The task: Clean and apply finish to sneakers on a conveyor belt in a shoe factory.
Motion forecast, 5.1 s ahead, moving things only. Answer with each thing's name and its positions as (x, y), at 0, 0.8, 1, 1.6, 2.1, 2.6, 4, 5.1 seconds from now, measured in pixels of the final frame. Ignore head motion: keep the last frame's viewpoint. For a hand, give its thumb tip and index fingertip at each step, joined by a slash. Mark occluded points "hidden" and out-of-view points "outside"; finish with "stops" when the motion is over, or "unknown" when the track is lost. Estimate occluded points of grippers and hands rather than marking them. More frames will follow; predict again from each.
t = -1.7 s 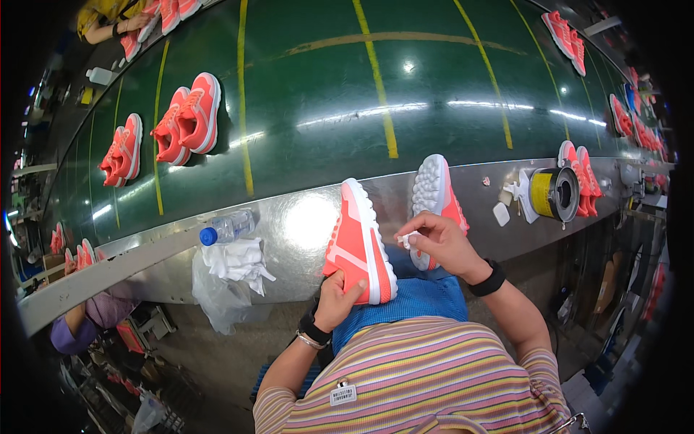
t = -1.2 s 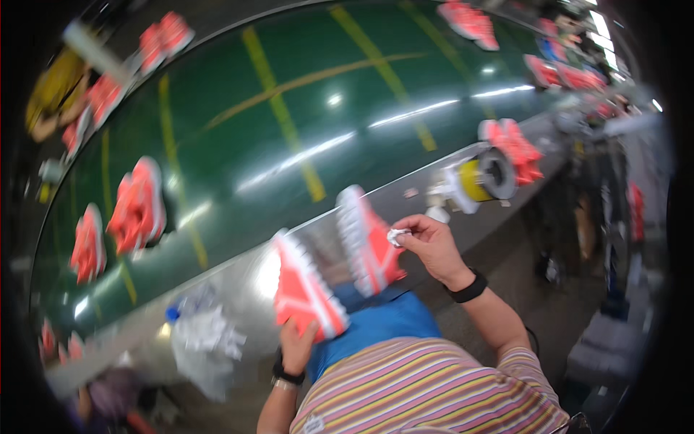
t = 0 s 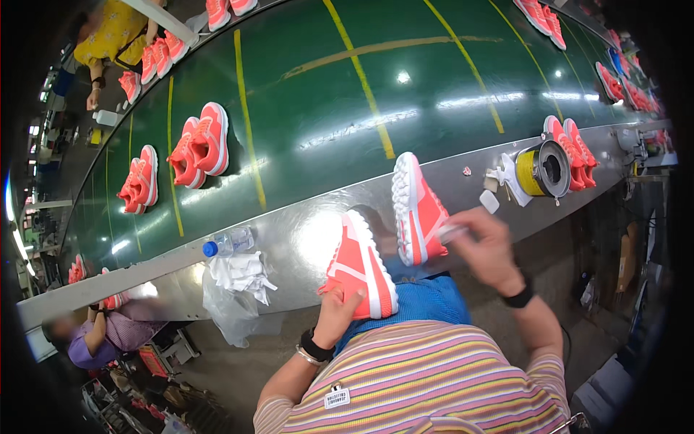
small white wiping cloth: (450, 232) (376, 287) (377, 280) (376, 282) (380, 289) (388, 308) (376, 249) (376, 259)
left hand: (359, 287)/(361, 287) (362, 302)/(360, 300) (363, 304)/(361, 301) (363, 305)/(360, 303) (355, 304)/(356, 298) (360, 305)/(358, 302) (362, 307)/(355, 306) (360, 300)/(355, 298)
right hand: (458, 233)/(458, 222) (373, 285)/(377, 281) (376, 281)/(379, 278) (374, 285)/(377, 282) (375, 293)/(379, 287) (380, 311)/(385, 304) (370, 249)/(375, 247) (378, 256)/(381, 255)

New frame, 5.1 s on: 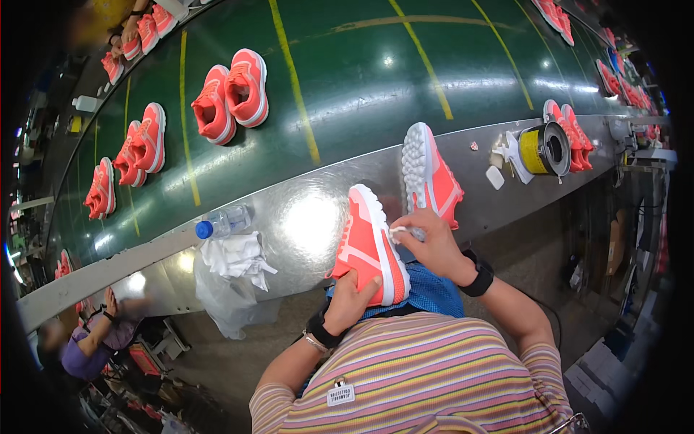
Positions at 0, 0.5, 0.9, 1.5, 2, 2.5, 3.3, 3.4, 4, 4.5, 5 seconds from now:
coral sneaker with white sole: (370, 246) (359, 234) (338, 190) (329, 175) (301, 189) (293, 219) (291, 220) (291, 219) (304, 215) (310, 218) (304, 238)
small white wiping cloth: (397, 233) (404, 279) (378, 234) (372, 162) (368, 196) (346, 229) (344, 252) (342, 243) (339, 226) (326, 214) (345, 237)
left hand: (379, 279)/(371, 278) (375, 274)/(369, 271) (360, 225)/(357, 227) (329, 166)/(343, 154) (342, 198)/(335, 197) (332, 233)/(320, 237) (315, 229)/(311, 237) (312, 228)/(309, 237) (276, 197)/(294, 193) (292, 205)/(308, 204) (278, 232)/(294, 217)
right hand: (399, 230)/(401, 229) (410, 275)/(407, 270) (389, 235)/(383, 228) (373, 170)/(378, 163) (356, 198)/(361, 190) (339, 234)/(343, 230) (336, 252)/(339, 246) (332, 243)/(336, 238) (335, 230)/(336, 220) (316, 215)/(325, 207) (342, 235)/(344, 229)

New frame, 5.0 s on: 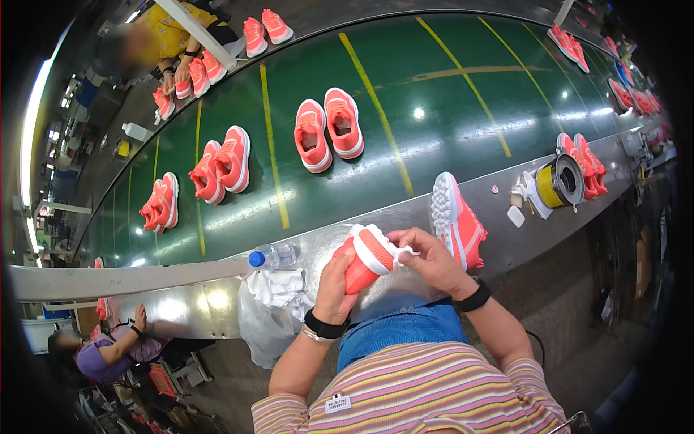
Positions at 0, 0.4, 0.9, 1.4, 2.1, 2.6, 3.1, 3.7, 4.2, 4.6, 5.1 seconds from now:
coral sneaker with white sole: (368, 257) (365, 263) (369, 239) (381, 252) (385, 258) (373, 258) (374, 259) (364, 281) (364, 286) stops
small white wiping cloth: (404, 253) (401, 267) (423, 252) (416, 254) (381, 215) (400, 260) (418, 271) (394, 273) (390, 285) (388, 283) (390, 295)
left hand: (347, 251)/(359, 240) (361, 263)/(367, 253) (375, 288)/(378, 271) (405, 274)/(405, 259) (400, 287)/(399, 273) (348, 278)/(351, 271) (362, 275)/(354, 270) (356, 280)/(345, 289) (363, 283)/(354, 279) (357, 288)/(354, 282) (358, 288)/(354, 284)
right hand: (403, 251)/(403, 246) (394, 269)/(402, 263) (424, 245)/(426, 246) (414, 251)/(414, 248) (381, 225)/(381, 217) (396, 256)/(397, 255) (414, 271)/(413, 262) (394, 274)/(391, 269) (382, 285)/(384, 282) (378, 285)/(382, 285) (382, 292)/(387, 292)

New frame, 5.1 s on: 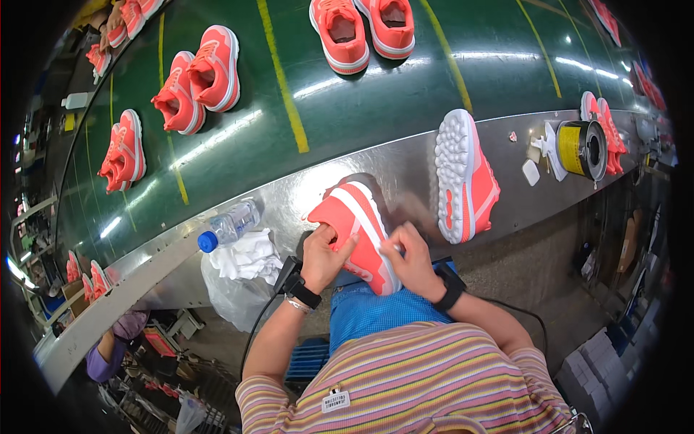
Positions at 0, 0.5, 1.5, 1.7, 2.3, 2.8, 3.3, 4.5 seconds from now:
small white wiping cloth: (394, 248) (392, 245) (380, 230) (391, 247) hidden hidden hidden hidden
right hand: (383, 244)/(390, 245) (381, 242)/(387, 244) (382, 233)/(384, 232) (388, 244)/(390, 244) (359, 194)/(362, 192) (365, 204)/(368, 203) (390, 242)/(392, 243) (370, 211)/(372, 212)

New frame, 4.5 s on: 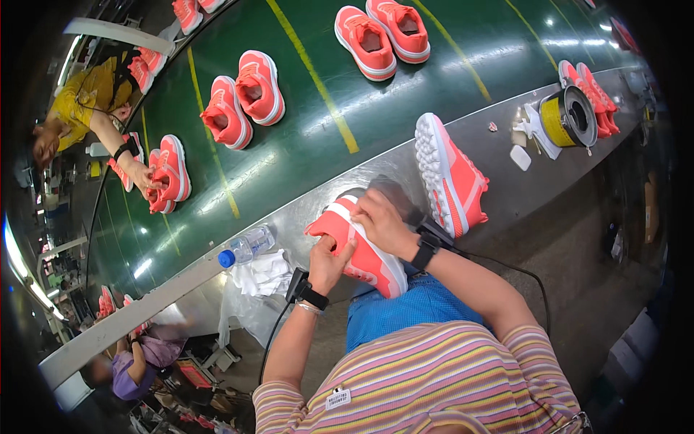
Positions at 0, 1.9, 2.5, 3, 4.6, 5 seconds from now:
coral sneaker with white sole: (360, 244) (338, 246) stops
coral sneaker with white sole: (450, 177) (415, 163) (403, 157) (407, 155) (452, 179) (452, 174)
small white wiping cloth: hidden (461, 208) (460, 206) (470, 193) (479, 183) (469, 179)
left hand: (352, 244)/(342, 246) (403, 163)/(412, 161) (377, 159)/(402, 145) (383, 158)/(404, 144) (450, 183)/(444, 154) (454, 185)/(444, 155)
right hand: (361, 221)/(363, 222) (462, 213)/(462, 209) (459, 200)/(464, 194) (467, 188)/(468, 183) (478, 180)/(477, 179) (468, 172)/(469, 178)

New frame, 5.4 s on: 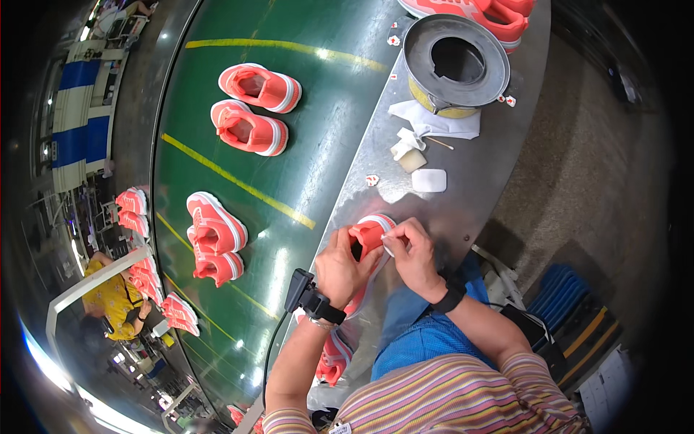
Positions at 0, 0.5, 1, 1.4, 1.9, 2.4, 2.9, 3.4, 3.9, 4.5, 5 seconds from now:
coral sneaker with white sole: (332, 356) (332, 356) (332, 356) (332, 356) (332, 356) (340, 316) (291, 330) outside outside outside outside
coral sneaker with white sole: (363, 256) (348, 289) (348, 289) (342, 290) (340, 317) (344, 309) (315, 330) outside outside outside outside
small white wiping cloth: (388, 241) (419, 250) (396, 289) (366, 276) (371, 260) (360, 282) stops
pair of coral sneakers: (255, 109) (255, 109) (255, 109) (255, 109) (255, 109) (255, 109) (255, 109) (255, 109) (255, 109) (224, 213) (318, 338)
left hand: (378, 251)/(355, 231) (381, 314)/(390, 294) (388, 316)/(395, 297) (393, 317)/(398, 298) (389, 351)/(394, 331) (344, 347)/(334, 338) (310, 329)/(307, 322) (295, 221)/(276, 199) (308, 110)/(280, 85) (275, 257)/(251, 245) (373, 362)/(355, 356)
right hand: (389, 231)/(393, 233) (416, 244)/(415, 244) (400, 288)/(397, 287) (367, 273)/(366, 272) (386, 260)/(365, 251) (392, 340)/(366, 345) (335, 375)/(319, 331) outside outside unknown

